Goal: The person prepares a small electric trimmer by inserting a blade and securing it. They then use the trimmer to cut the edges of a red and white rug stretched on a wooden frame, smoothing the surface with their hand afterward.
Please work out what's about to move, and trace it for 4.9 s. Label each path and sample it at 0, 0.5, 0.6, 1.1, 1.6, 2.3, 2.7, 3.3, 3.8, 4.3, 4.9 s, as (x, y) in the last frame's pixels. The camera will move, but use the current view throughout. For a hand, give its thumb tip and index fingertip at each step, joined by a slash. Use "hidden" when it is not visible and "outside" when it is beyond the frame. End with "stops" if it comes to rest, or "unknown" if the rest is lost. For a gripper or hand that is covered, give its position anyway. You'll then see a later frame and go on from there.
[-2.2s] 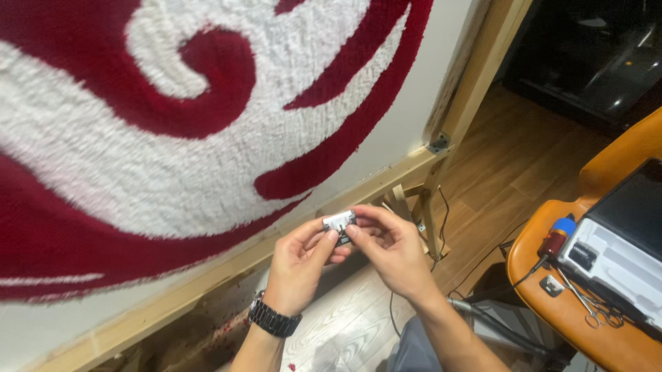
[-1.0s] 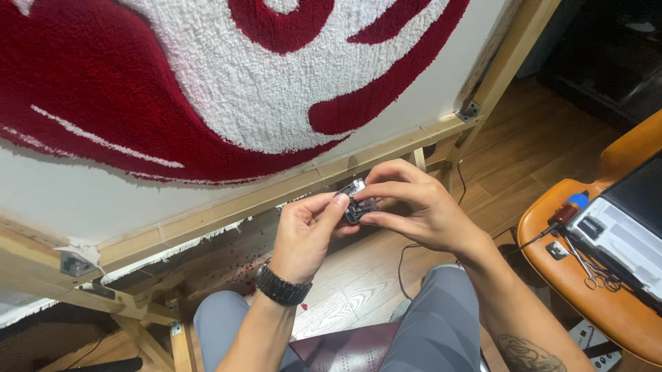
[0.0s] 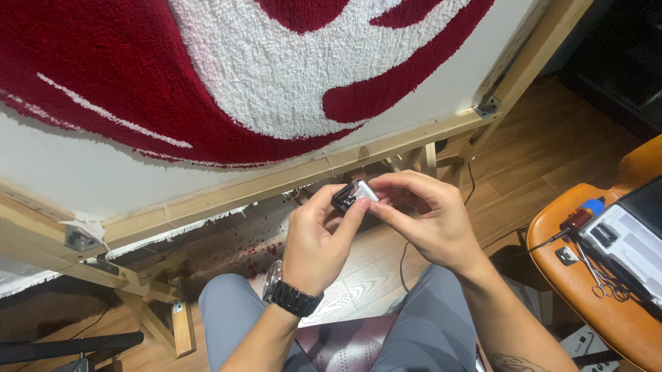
black and white trimmer blade head: (354, 196) (352, 197) (354, 196) (362, 195) (360, 199) (368, 210) (360, 210) (357, 211) (350, 205) (353, 208) (345, 193)
left hand: (368, 200)/(366, 189) (358, 202)/(360, 197) (360, 200)/(359, 196) (367, 206)/(363, 194) (370, 210)/(359, 206) (377, 216)/(356, 220) (368, 218)/(357, 211) (361, 223)/(364, 204) (350, 211)/(360, 195) (352, 217)/(363, 199) (339, 198)/(353, 184)
right hand: (370, 209)/(370, 184) (369, 210)/(367, 188) (371, 208)/(369, 186) (379, 201)/(376, 188) (380, 210)/(377, 168) (382, 225)/(376, 205) (374, 224)/(367, 207) (374, 212)/(372, 201) (369, 207)/(367, 196) (370, 211)/(372, 199) (357, 201)/(352, 184)

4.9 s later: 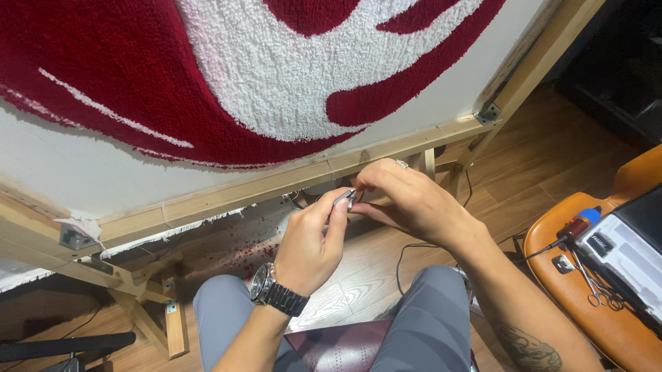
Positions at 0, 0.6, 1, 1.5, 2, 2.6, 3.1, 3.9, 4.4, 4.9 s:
black and white trimmer blade head: (346, 197) (350, 196) (354, 196) (346, 193) (347, 196) (342, 204) (339, 211) (340, 234) (345, 236) (345, 226)
left hand: (341, 202)/(354, 188) (346, 198)/(358, 189) (350, 199)/(360, 186) (342, 195)/(351, 176) (342, 198)/(354, 180) (337, 210)/(349, 190) (333, 219)/(346, 191) (328, 246)/(344, 208) (331, 249)/(345, 212) (331, 233)/(352, 206)
right hand: (357, 205)/(354, 189) (363, 207)/(364, 186) (366, 209)/(372, 193) (357, 207)/(364, 193) (358, 211)/(365, 184) (354, 225)/(378, 180) (353, 230)/(385, 186) (346, 246)/(362, 233) (346, 248)/(367, 240) (358, 238)/(372, 223)

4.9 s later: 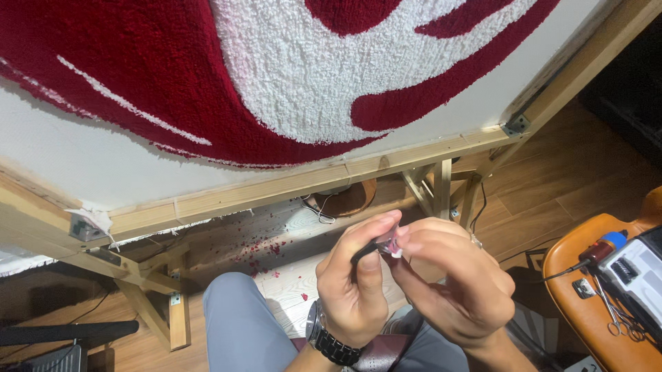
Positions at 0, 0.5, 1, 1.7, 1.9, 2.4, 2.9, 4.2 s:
black and white trimmer blade head: (381, 246) (382, 237) (381, 234) (378, 232) (371, 231) (353, 216) (326, 188) (263, 191)
left hand: (369, 255)/(389, 224) (398, 246)/(389, 225) (399, 243)/(384, 223) (384, 242)/(373, 224) (377, 241)/(368, 225) (363, 228)/(345, 204) (328, 199)/(315, 171) (257, 192)/(249, 180)
right hand: (393, 259)/(411, 245) (393, 268)/(442, 246) (395, 264)/(436, 244) (390, 250)/(421, 232) (382, 250)/(390, 238) (364, 240)/(374, 229) (339, 197)/(340, 196) (291, 192)/(296, 188)

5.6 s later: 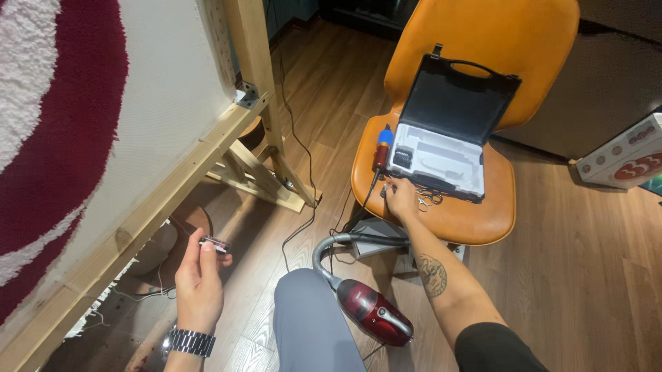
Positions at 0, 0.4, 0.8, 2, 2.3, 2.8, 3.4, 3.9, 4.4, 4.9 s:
black and white trimmer blade head: (214, 245) (215, 254) (228, 261) (302, 228) (319, 221) (324, 215) (308, 210) stops
small black cleaning brush: hidden hidden hidden (344, 226) (361, 232) (339, 225) (322, 219) (322, 218) (324, 217) (328, 226)
left hand: (207, 245)/(207, 228) (207, 252)/(207, 237) (219, 261)/(220, 244) (297, 234)/(285, 202) (319, 227)/(305, 192) (326, 223)/(312, 188) (306, 215)/(296, 179) (308, 215)/(298, 184) stops
right hand: (389, 185)/(386, 181) (394, 182)/(395, 189) (404, 188)/(403, 189) (341, 228)/(329, 227) (352, 231)/(345, 223) (342, 228)/(335, 222) (331, 234)/(322, 226) (334, 236)/(321, 227) (336, 232)/(325, 224) (336, 236)/(329, 230)

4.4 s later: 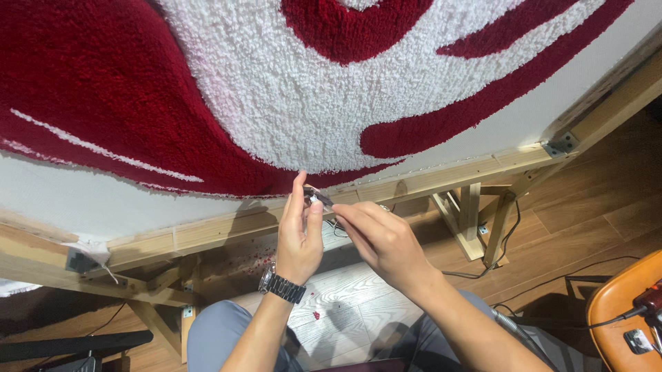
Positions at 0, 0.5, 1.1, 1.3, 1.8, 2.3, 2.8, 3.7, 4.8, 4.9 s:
black and white trimmer blade head: (316, 197) (317, 199) (322, 200) (325, 200) (314, 200) (315, 198) (317, 199) (323, 203) (332, 206) (330, 204)
small black cleaning brush: (330, 205) (334, 214) (337, 212) (336, 211) (332, 214) (335, 213) (332, 219) (338, 215) (366, 214) (350, 214)
left hand: (315, 203)/(301, 170) (313, 206)/(301, 175) (318, 205)/(308, 175) (324, 207)/(314, 175) (310, 204)/(300, 172) (312, 203)/(300, 169) (318, 207)/(301, 172) (329, 213)/(310, 176) (342, 216)/(321, 185) (338, 215)/(319, 187)
right hand: (343, 220)/(331, 211) (343, 224)/(335, 217) (343, 223)/(334, 213) (342, 222)/(333, 213) (342, 223)/(333, 218) (344, 224)/(334, 216) (343, 228)/(334, 220) (344, 221)/(334, 216) (359, 210)/(348, 209) (354, 218)/(343, 213)

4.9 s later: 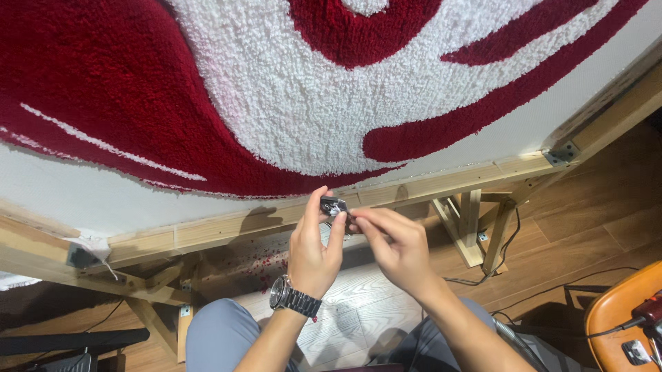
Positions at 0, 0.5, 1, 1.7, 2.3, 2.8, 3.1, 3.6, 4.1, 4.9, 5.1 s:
black and white trimmer blade head: (333, 207) (334, 210) (320, 206) (329, 209) (337, 210) (343, 207) (346, 208) (349, 206) stops
small black cleaning brush: (353, 217) (353, 219) (348, 222) (345, 221) (364, 200) (365, 207) (371, 205) (400, 206) (406, 221) (365, 212) (364, 212)
left hand: (341, 218)/(323, 189) (337, 220)/(325, 192) (320, 210)/(317, 186) (326, 213)/(324, 191) (330, 208)/(333, 187) (335, 211)/(339, 187) (345, 215)/(347, 188) (345, 211)/(345, 185) (341, 205)/(359, 201) (341, 203)/(353, 205) (343, 204)/(355, 207)
right hand: (357, 221)/(346, 215) (363, 220)/(352, 214) (357, 232)/(355, 221) (353, 231)/(351, 230) (341, 225)/(345, 207) (348, 226)/(351, 220) (353, 224)/(355, 219) (385, 230)/(404, 245) (392, 226)/(419, 234) (372, 233)/(366, 221) (368, 234)/(363, 221)

